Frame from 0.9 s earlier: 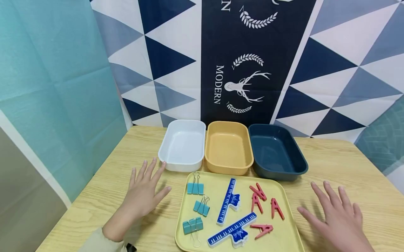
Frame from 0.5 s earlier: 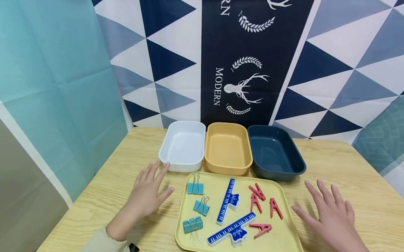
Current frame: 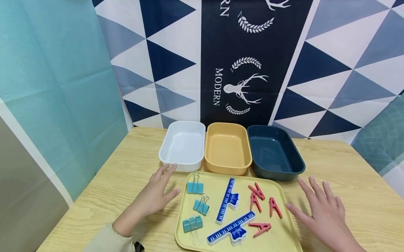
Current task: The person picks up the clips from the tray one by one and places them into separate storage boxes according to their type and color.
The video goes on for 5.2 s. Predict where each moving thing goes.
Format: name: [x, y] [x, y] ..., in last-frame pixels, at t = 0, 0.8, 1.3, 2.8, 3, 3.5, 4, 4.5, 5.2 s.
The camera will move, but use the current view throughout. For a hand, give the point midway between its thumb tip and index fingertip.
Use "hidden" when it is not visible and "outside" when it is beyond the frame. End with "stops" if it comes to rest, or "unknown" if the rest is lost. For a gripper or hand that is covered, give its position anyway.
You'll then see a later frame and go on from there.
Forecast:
left hand: [184, 176] [189, 185] [189, 191] [191, 195] [191, 196] unknown
right hand: [301, 190] [288, 188] [281, 187] [258, 182] [254, 182] [247, 183] [241, 183] [232, 183] [224, 181]

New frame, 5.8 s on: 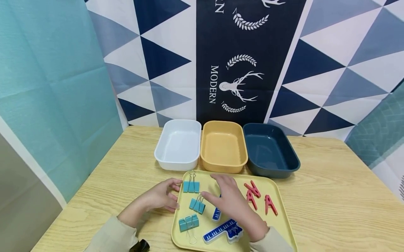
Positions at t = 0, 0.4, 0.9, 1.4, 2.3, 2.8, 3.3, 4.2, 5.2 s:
teal binder clip: [197, 206] [197, 206] [199, 207] [200, 195] [203, 192] [200, 182] [201, 180] [201, 167] [197, 160]
right hand: [213, 183] [207, 188] [208, 199] [207, 186] [214, 182] [211, 173] [213, 171] [212, 160] [208, 153]

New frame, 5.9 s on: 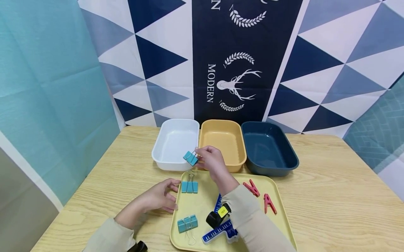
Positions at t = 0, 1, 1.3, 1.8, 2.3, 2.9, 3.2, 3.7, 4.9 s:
teal binder clip: [191, 158] [186, 154] [184, 153] [183, 150] [180, 150] [174, 150] [170, 160] stops
right hand: [203, 151] [199, 147] [197, 146] [196, 144] [194, 142] [190, 140] [189, 139] [192, 141] [194, 150]

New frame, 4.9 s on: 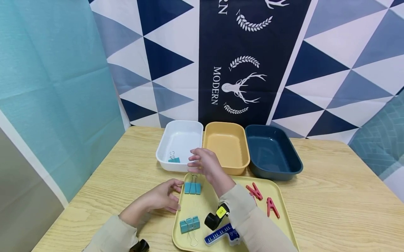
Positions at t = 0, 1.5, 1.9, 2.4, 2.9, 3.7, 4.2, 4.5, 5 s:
teal binder clip: [193, 188] [193, 188] [192, 188] [191, 188] [189, 184] [189, 181] [187, 175] [187, 171] [187, 165]
right hand: [198, 151] [207, 171] [200, 175] [199, 176] [200, 174] [201, 171] [200, 166] [200, 162] [199, 156]

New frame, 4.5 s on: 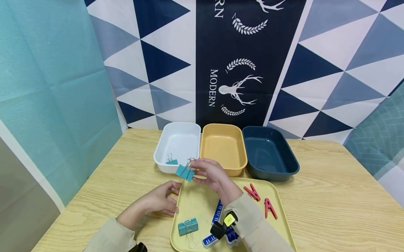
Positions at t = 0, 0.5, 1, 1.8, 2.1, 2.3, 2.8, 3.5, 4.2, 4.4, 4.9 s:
teal binder clip: [185, 173] [185, 167] [185, 163] [182, 155] [182, 153] [181, 151] [180, 150] [178, 155] stops
right hand: [197, 163] [197, 158] [197, 153] [196, 146] [196, 144] [195, 143] [195, 140] [199, 143] [197, 151] [197, 152] [198, 160]

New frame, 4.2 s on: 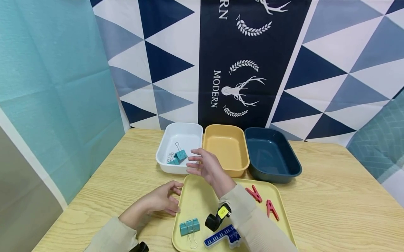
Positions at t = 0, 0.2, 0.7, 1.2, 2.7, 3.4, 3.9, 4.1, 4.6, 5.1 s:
teal binder clip: [189, 227] [189, 227] [189, 227] [189, 227] [189, 227] [187, 228] [184, 227] stops
right hand: [200, 151] [200, 153] [200, 160] [200, 169] [209, 194] [203, 207] [201, 211] [203, 212] [194, 218] [193, 220]

